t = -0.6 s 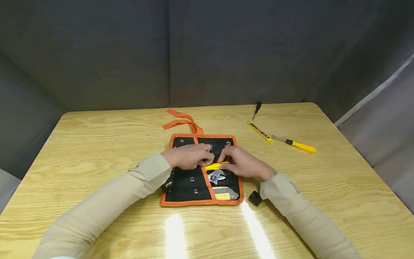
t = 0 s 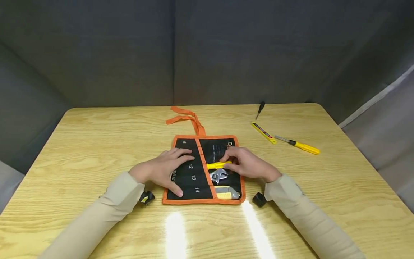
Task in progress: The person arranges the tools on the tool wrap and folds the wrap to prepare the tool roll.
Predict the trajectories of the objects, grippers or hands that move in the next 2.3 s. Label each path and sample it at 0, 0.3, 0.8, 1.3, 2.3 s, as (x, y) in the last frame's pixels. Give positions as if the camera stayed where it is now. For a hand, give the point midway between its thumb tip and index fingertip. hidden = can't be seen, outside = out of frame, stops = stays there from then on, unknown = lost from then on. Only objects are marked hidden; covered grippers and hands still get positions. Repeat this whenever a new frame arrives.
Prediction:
yellow-handled screwdriver: (217, 165) (216, 165) (215, 165) (208, 167) (212, 167)
right hand: (228, 165) (227, 165) (224, 164) (213, 166) (228, 155)

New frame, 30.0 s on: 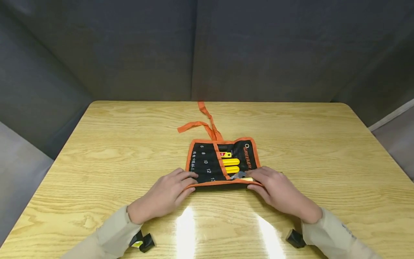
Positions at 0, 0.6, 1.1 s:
left hand: (203, 185) (201, 174) (202, 163)
right hand: (250, 180) (252, 169) (251, 162)

